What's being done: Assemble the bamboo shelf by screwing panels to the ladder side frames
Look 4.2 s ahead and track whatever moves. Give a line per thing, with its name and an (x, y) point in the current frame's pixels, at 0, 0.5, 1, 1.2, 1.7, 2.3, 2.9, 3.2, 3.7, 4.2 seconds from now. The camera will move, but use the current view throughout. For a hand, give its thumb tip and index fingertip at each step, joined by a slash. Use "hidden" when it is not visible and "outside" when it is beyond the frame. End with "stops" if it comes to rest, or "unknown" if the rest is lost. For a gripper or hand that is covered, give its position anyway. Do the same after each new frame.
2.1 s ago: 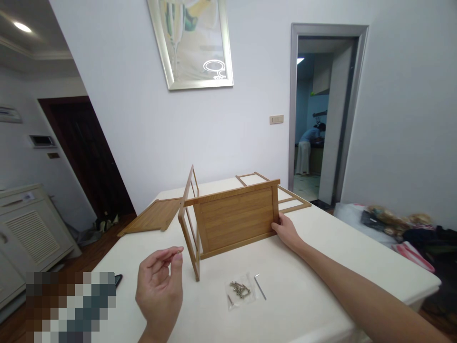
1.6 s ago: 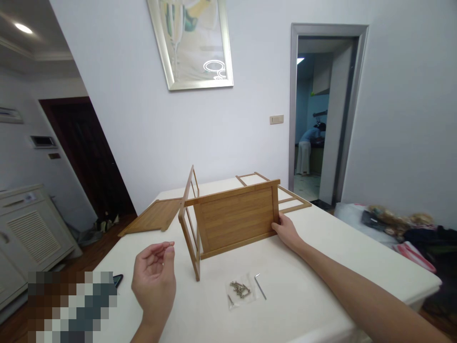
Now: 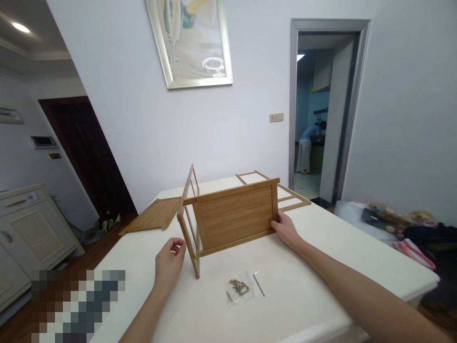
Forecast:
small brass screw: (181, 244) (187, 252) hidden hidden hidden hidden hidden hidden hidden hidden
left hand: (185, 241)/(184, 243) (186, 251)/(189, 251) (187, 255)/(191, 251) (187, 255)/(191, 252) stops

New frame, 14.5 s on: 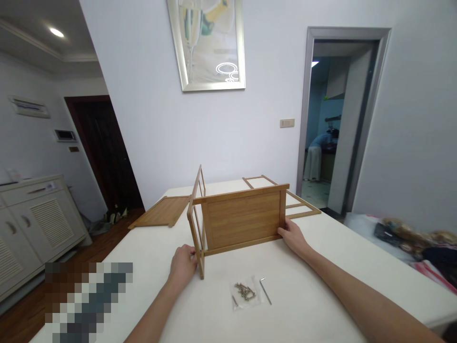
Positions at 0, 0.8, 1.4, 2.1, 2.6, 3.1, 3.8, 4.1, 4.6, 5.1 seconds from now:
right hand: (281, 229)/(275, 221) (280, 229)/(275, 220) (281, 229)/(274, 220) (281, 229)/(275, 221) (284, 222)/(284, 213) (235, 252)/(235, 257) (215, 252)/(205, 244) stops

